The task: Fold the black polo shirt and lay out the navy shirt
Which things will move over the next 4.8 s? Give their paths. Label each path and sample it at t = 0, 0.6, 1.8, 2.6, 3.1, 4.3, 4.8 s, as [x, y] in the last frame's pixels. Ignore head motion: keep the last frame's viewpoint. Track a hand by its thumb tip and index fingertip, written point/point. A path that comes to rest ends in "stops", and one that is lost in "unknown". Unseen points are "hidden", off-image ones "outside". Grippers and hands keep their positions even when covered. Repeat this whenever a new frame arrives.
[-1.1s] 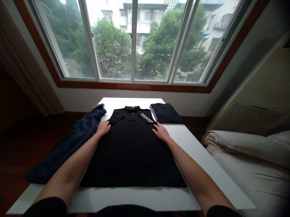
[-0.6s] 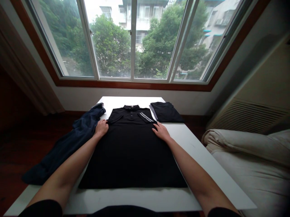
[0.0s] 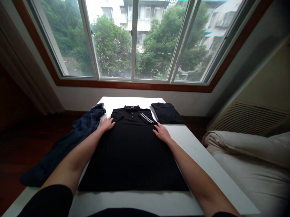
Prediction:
black polo shirt: [133, 149] [132, 149] [132, 141] [124, 140] [123, 141] [126, 144] [132, 139]
left hand: [115, 122]/[114, 119] [122, 120]/[118, 116] [170, 167]/[172, 163] [133, 175]/[136, 171] [145, 174]/[153, 161] [145, 184]/[156, 190] [160, 179]/[168, 169]
right hand: [154, 130]/[154, 125] [150, 127]/[150, 122] [147, 112]/[146, 110] [132, 107]/[133, 108] [132, 113]/[133, 110] [129, 120]/[132, 115] [134, 115]/[135, 111]

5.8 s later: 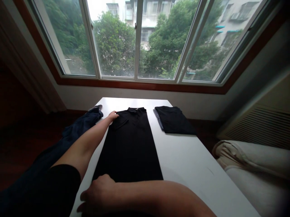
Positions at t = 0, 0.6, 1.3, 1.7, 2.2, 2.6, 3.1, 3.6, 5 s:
black polo shirt: [128, 153] [131, 157] [135, 156] [139, 159] [137, 161] stops
left hand: [120, 117]/[118, 113] [120, 113]/[119, 112] [121, 113]/[122, 109] [130, 113]/[129, 112] [127, 111]/[128, 111] [132, 114]/[129, 112] [134, 130]/[132, 123] [135, 132]/[135, 124] outside
right hand: outside/[87, 205] outside/[96, 215] outside outside outside outside [130, 199]/[126, 194] outside/[108, 203] outside

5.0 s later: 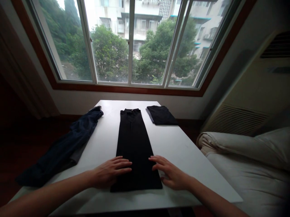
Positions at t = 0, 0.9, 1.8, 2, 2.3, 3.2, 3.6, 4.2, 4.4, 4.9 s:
left hand: [115, 179]/[133, 171] [119, 176]/[131, 178] [123, 126]/[122, 124] [122, 128]/[123, 123] [120, 126]/[124, 125] [118, 128]/[119, 123] [130, 135]/[130, 129] [124, 132]/[123, 127] [130, 136]/[129, 130] [123, 131]/[121, 126]
right hand: [165, 179]/[154, 172] [154, 180]/[146, 176] [142, 125]/[143, 125] [145, 128]/[144, 122] [145, 124]/[144, 119] [143, 128]/[141, 125] [133, 132]/[131, 127] [136, 131]/[137, 125] [133, 135]/[132, 128] [136, 132]/[137, 126]

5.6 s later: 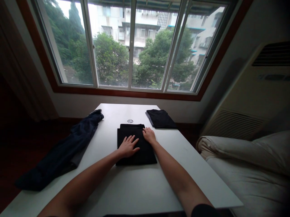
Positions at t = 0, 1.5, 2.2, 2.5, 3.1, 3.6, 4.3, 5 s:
black polo shirt: [135, 144] [129, 137] [126, 133] [126, 133] [126, 133] [127, 131] [129, 128] [129, 125]
left hand: [140, 149]/[139, 139] [125, 133]/[126, 130] [127, 136]/[127, 131] [123, 133]/[123, 131] [122, 133]/[124, 131] [121, 131]/[124, 131] [126, 143]/[130, 138] [124, 132]/[125, 132]
right hand: [143, 131]/[143, 129] [133, 137]/[134, 131] [130, 137]/[131, 130] [126, 143]/[126, 135] [123, 150]/[124, 137] [123, 149]/[124, 136] [129, 143]/[130, 131] [134, 138]/[131, 132]

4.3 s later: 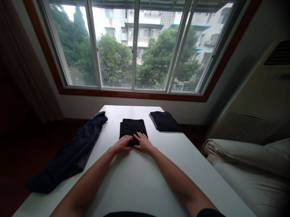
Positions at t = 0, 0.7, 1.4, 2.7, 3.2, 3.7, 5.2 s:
left hand: [130, 148]/[134, 142] [128, 136]/[128, 136] [130, 137]/[132, 136] [120, 130]/[122, 129] [123, 130]/[120, 134] [122, 130]/[120, 133] [121, 130]/[118, 131]
right hand: [132, 147]/[134, 135] [138, 142]/[134, 136] [135, 139]/[134, 136] [142, 134]/[141, 132] [144, 131]/[144, 133] [143, 132]/[146, 134] [143, 134]/[145, 135]

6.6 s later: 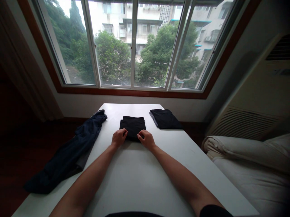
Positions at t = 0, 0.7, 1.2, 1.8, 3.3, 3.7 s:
black polo shirt: [133, 128] [133, 128] [133, 127] [133, 126] [172, 97] [168, 118]
left hand: [127, 132]/[128, 134] [127, 132]/[127, 133] [130, 138]/[130, 137] [126, 137]/[126, 135] [162, 98]/[162, 97] [162, 133]/[164, 130]
right hand: [138, 135]/[139, 136] [135, 140]/[134, 139] [137, 136]/[138, 137] [146, 134]/[143, 132] [183, 96]/[183, 95] [183, 126]/[182, 126]

